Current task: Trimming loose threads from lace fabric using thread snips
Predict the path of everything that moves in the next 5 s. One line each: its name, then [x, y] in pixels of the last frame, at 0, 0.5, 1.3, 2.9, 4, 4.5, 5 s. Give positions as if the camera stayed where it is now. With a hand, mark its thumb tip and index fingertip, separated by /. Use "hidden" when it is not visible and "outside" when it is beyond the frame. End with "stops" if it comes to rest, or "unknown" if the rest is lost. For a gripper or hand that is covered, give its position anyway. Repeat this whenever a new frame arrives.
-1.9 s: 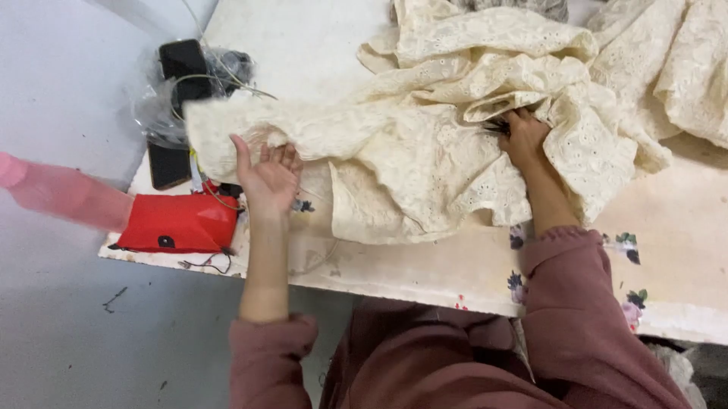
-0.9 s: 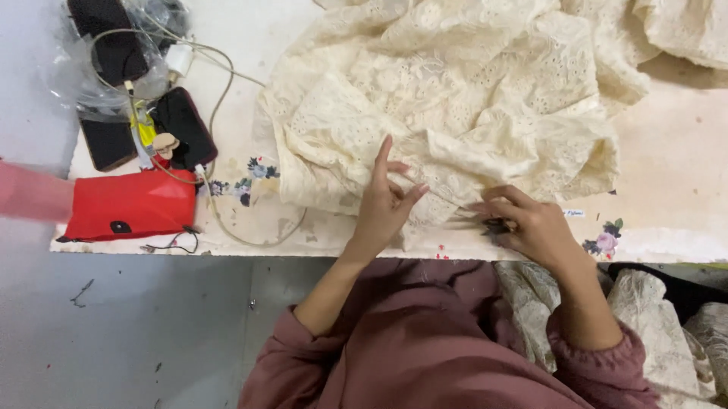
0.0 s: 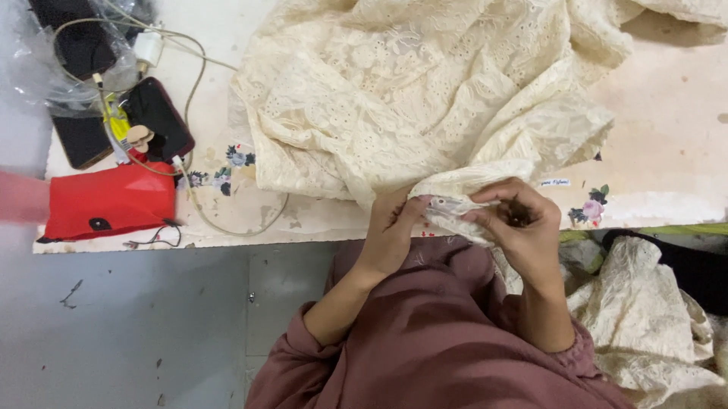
cream lace garment: [421, 97] [418, 107] [411, 114] [428, 104] [433, 77] stops
black thread snips: [514, 211] [481, 212] [517, 262] hidden [601, 346] [516, 227] [537, 237]
left hand: [426, 197]/[441, 194] [407, 194]/[417, 183] [428, 212]/[441, 194] [473, 212]/[479, 221] [473, 226]/[475, 247] [474, 223]/[470, 242] [482, 230]/[482, 213]
right hand: [456, 213]/[470, 196] [460, 204]/[470, 177] [464, 247]/[485, 205] [568, 271]/[598, 249] [544, 299]/[532, 287] [506, 233]/[532, 210] [511, 251]/[534, 204]

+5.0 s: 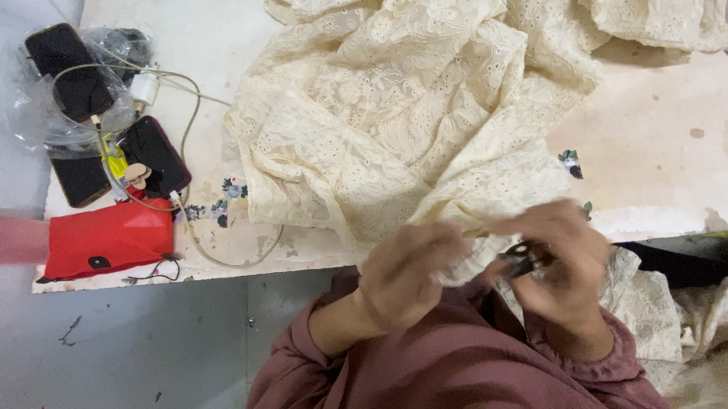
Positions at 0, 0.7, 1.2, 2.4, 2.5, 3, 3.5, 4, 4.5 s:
cream lace garment: [409, 123] [413, 124] [408, 122] [409, 120] [409, 122] [414, 116] [402, 136] [403, 125] [405, 97]
black thread snips: [519, 262] [597, 264] [605, 310] [623, 259] [532, 249] [572, 238] [564, 282] [525, 260] [491, 239]
left hand: [463, 262]/[463, 246] [436, 233]/[444, 253] [429, 234]/[435, 250] [429, 229]/[435, 248] [431, 229]/[437, 247] [374, 231]/[362, 220] [358, 238]/[371, 256] [385, 237]/[368, 219] [367, 240]/[375, 225]
right hand: [496, 277]/[515, 230] [525, 248]/[521, 254] [594, 302]/[599, 300] [594, 265]/[561, 271] [489, 252]/[497, 230] [540, 245]/[527, 232] [531, 242]/[535, 247] [580, 288]/[557, 254] [459, 236]/[454, 209]

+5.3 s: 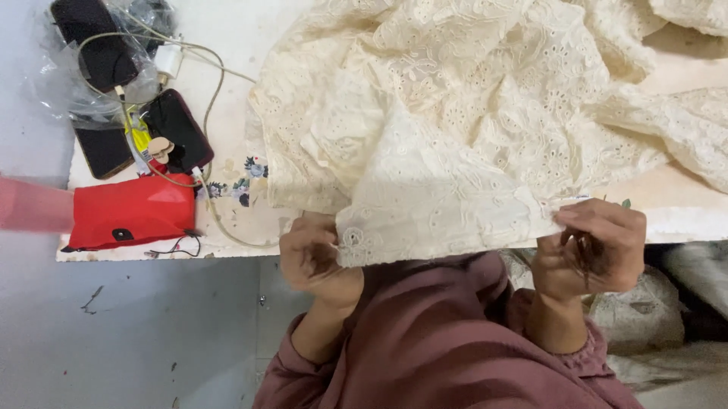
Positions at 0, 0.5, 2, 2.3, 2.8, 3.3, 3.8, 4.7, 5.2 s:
cream lace garment: [449, 119] [451, 123] [436, 122] [433, 122] [442, 125] [440, 125] [446, 123] [453, 116] [452, 117]
black thread snips: [585, 256] [564, 259] [484, 260] [509, 259] [536, 238] [531, 220] [525, 226] [504, 256] [535, 218]
left hand: [362, 224]/[336, 233] [486, 243]/[466, 241] [417, 265]/[425, 286] [414, 267]/[422, 290] [446, 254]/[441, 267] [445, 240]/[453, 240] [440, 220]/[433, 214] [391, 228]/[379, 199] [393, 220]/[389, 236]
right hand: [573, 231]/[564, 213] [542, 223]/[535, 220] [476, 268]/[472, 248] [496, 275]/[494, 250] [494, 264]/[497, 260] [502, 208]/[494, 202] [483, 226]/[489, 230] [466, 235]/[508, 216] [504, 216]/[479, 222]

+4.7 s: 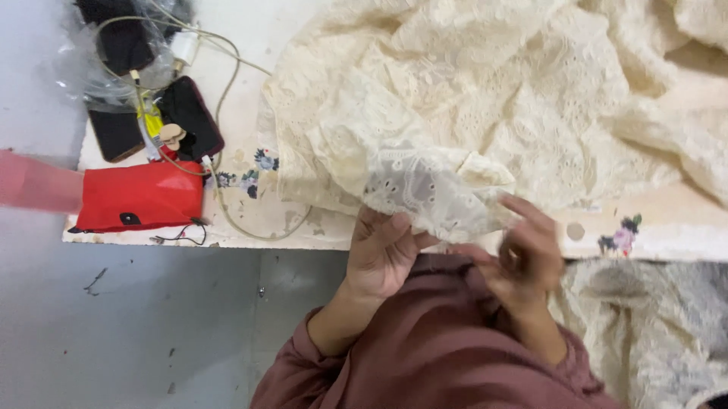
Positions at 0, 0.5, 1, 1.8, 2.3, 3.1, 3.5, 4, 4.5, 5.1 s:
cream lace garment: [466, 114] [465, 115] [462, 116] [470, 106] [475, 100] [466, 110] [463, 119] [456, 111] [474, 122] [472, 130]
black thread snips: [512, 257] [545, 220] [566, 214] [652, 150] [605, 244] [609, 273] [598, 282] [571, 261] [556, 252] [578, 268]
left hand: [398, 225]/[387, 195] [401, 217]/[396, 233] [412, 217]/[418, 181] [531, 225]/[472, 241] [456, 151]/[473, 171] [391, 132]/[345, 100] [419, 174]/[476, 152] [441, 210]/[451, 175] [444, 251]/[469, 257] [446, 265]/[477, 286]
right hand: [474, 235]/[518, 217] [513, 217]/[487, 222] [547, 217]/[555, 183] [608, 129]/[603, 140] [575, 215]/[576, 191] [610, 237]/[581, 223] [537, 263]/[552, 237] [536, 205]/[533, 207] [506, 223]/[540, 193] [538, 242]/[535, 241]

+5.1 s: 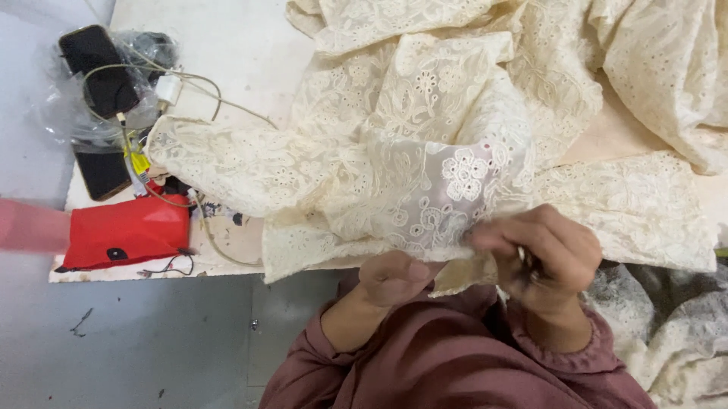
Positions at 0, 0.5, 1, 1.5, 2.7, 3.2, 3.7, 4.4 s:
black thread snips: [528, 264] [477, 231] [484, 276] [474, 237] [565, 291] [540, 263] [521, 241] [477, 249]
left hand: [420, 273]/[449, 290] [407, 284]/[429, 286] [422, 279]/[427, 279] [404, 288]/[419, 283] [407, 252]/[446, 225] [425, 268]/[443, 246] [419, 261]/[456, 210] [427, 265]/[459, 218]
right hand: [492, 243]/[490, 242] [476, 240]/[487, 215] [463, 256]/[455, 251] [475, 249]/[486, 230] [548, 298]/[523, 289] [501, 278]/[512, 266] [515, 246]/[540, 234] [475, 258]/[491, 241]

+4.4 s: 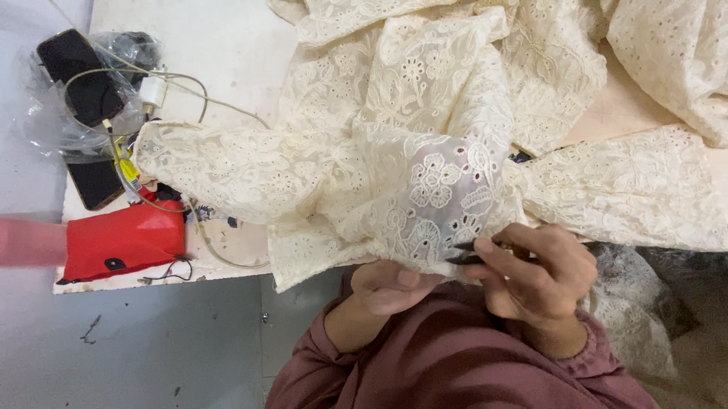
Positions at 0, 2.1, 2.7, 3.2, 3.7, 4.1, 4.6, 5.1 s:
cream lace garment: [419, 142] [421, 153] [422, 148] [430, 152] [432, 150] [428, 147] [434, 139] [437, 144]
black thread snips: [472, 253] [542, 279] [534, 266] [592, 273] [703, 351] [591, 247] [488, 263] [480, 275]
left hand: [420, 273]/[454, 220] [400, 219]/[399, 190] [386, 283]/[406, 235] [409, 252]/[408, 230] [385, 261]/[411, 244] [394, 218]/[399, 210] [437, 220]/[449, 193] [449, 222]/[486, 244]
right hand: [471, 263]/[487, 246] [528, 242]/[518, 225] [528, 233]/[501, 226] [549, 240]/[536, 237] [637, 317]/[630, 315] [577, 203]/[563, 199] [491, 267]/[468, 228] [467, 243]/[461, 238]

